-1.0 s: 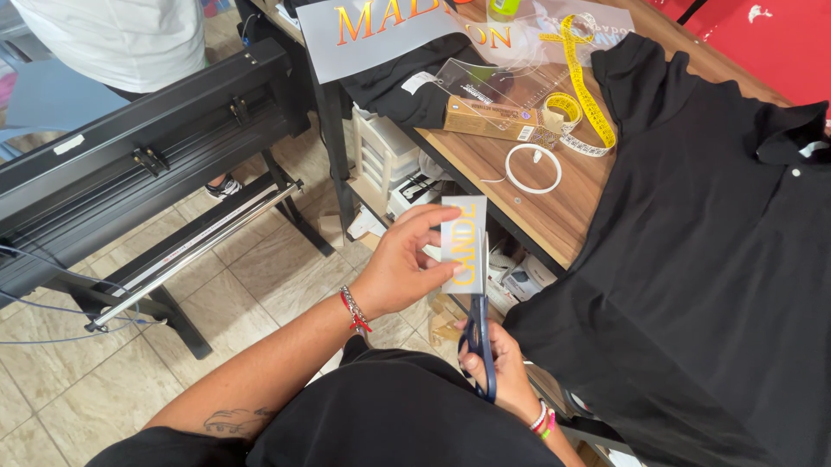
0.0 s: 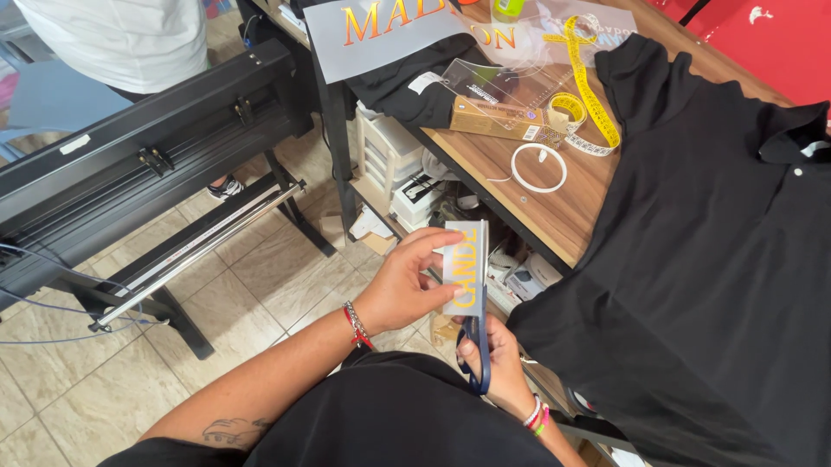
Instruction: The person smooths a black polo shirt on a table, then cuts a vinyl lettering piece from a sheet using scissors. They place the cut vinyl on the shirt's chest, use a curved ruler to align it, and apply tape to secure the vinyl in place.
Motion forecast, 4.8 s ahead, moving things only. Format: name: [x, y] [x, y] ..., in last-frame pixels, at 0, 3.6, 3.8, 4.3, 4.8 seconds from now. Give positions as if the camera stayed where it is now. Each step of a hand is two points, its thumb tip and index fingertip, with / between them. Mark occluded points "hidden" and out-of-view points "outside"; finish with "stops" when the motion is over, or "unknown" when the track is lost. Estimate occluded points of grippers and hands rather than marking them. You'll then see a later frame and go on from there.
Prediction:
CANDE vinyl lettering piece: [465, 269] [814, 289] [812, 290] outside outside
blue-handled scissors: [478, 324] [581, 95] stops
right hand: [464, 341]/[455, 322] outside outside [830, 327]/outside [816, 323]/outside

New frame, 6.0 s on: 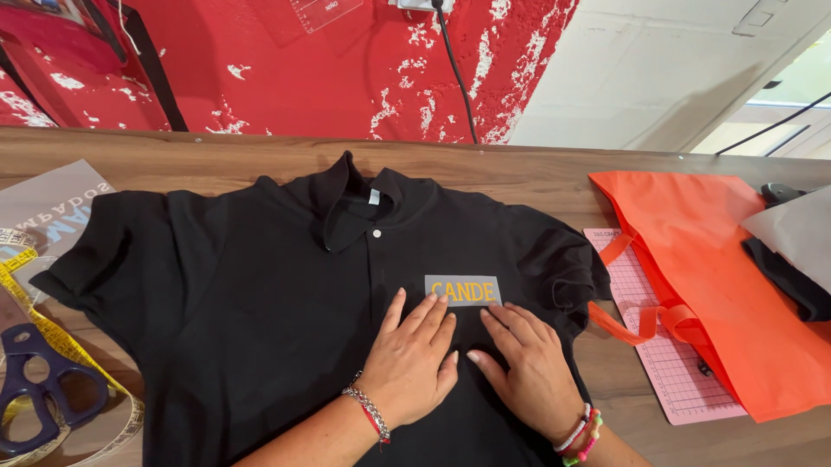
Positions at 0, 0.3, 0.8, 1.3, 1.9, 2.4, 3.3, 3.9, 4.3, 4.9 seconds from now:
clear curved alignment ruler: hidden hidden outside outside outside outside [416, 224] [432, 257] stops
left hand: [457, 355]/[453, 317] [463, 358]/[453, 315] [429, 365]/[436, 340] outside outside outside [278, 291]/[289, 271] [342, 272]/[323, 242] [349, 281]/[322, 247] [351, 281]/[324, 247]

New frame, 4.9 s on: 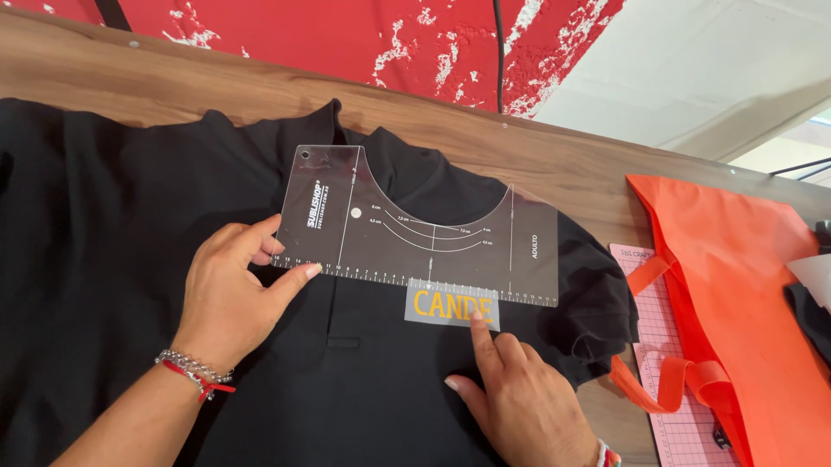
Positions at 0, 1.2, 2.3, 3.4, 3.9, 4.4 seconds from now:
clear curved alignment ruler: [422, 250] [421, 251] [419, 272] stops
left hand: [313, 271]/[285, 221] [312, 268]/[285, 224] [304, 291]/[280, 234] [302, 293]/[275, 238] stops
right hand: [452, 383]/[477, 316] [522, 307]/[543, 266] [525, 314]/[570, 258] [521, 316]/[563, 259] stops

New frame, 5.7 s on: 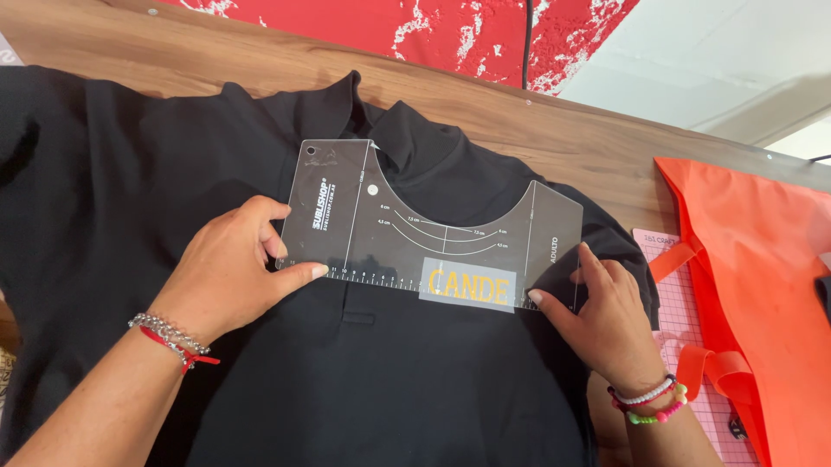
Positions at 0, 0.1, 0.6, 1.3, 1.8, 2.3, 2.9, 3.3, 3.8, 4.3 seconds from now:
clear curved alignment ruler: [434, 253] [434, 254] [438, 228] [437, 229] [437, 228] [434, 230] [433, 230] [434, 230] [435, 230] [455, 187]
left hand: [319, 272]/[287, 217] [319, 270]/[289, 215] [323, 238]/[298, 189] [323, 238]/[297, 187] [324, 239]/[301, 189] [325, 241]/[302, 192] [325, 241]/[302, 191] [324, 242]/[303, 191] [324, 241]/[302, 190] [275, 188]/[264, 136]
right hand: [537, 299]/[581, 245] [540, 297]/[583, 242] [538, 271]/[581, 229] [536, 272]/[580, 229] [535, 273]/[582, 230] [425, 401]/[438, 318] [424, 398]/[438, 313] [423, 397]/[437, 314] [528, 294]/[545, 244] [649, 247]/[682, 190]

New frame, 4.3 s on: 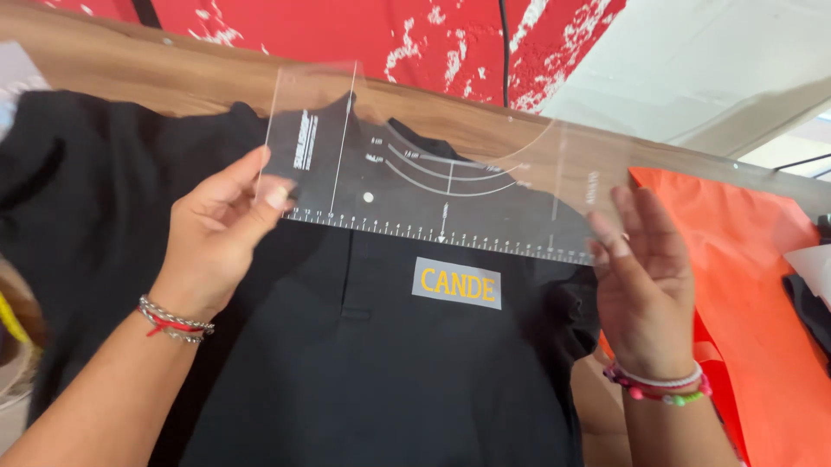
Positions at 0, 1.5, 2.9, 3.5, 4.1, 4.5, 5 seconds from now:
clear curved alignment ruler: [441, 195] outside [78, 162] [49, 228] stops
left hand: [279, 198]/[269, 152] outside outside outside outside outside unknown
right hand: [616, 246]/[643, 194] [394, 429]/[405, 358] [423, 334]/[431, 275] outside outside/[3, 466] [45, 405]/[66, 387] outside

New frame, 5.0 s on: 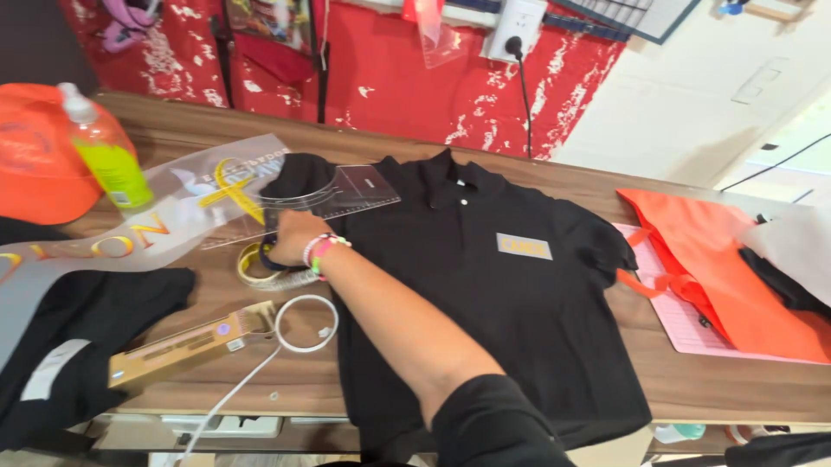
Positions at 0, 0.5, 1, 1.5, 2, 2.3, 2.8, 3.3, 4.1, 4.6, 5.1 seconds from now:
blue-handled scissors: [270, 244] [355, 255] [376, 426] [327, 432] [322, 441] [355, 344] [370, 328] stops
short strip of white tape: hidden hidden [195, 463] outside outside outside [401, 362] [545, 291] [535, 297] [549, 295] [527, 248]
right hand: [269, 257]/[285, 238] [341, 264]/[341, 249] [447, 453]/[385, 453] [376, 419]/outside [351, 463]/outside [371, 388]/[374, 341] [402, 413]/[395, 352] [547, 334]/[547, 326] [567, 326]/[567, 319] [587, 318]/[583, 321] [561, 253]/[559, 252]

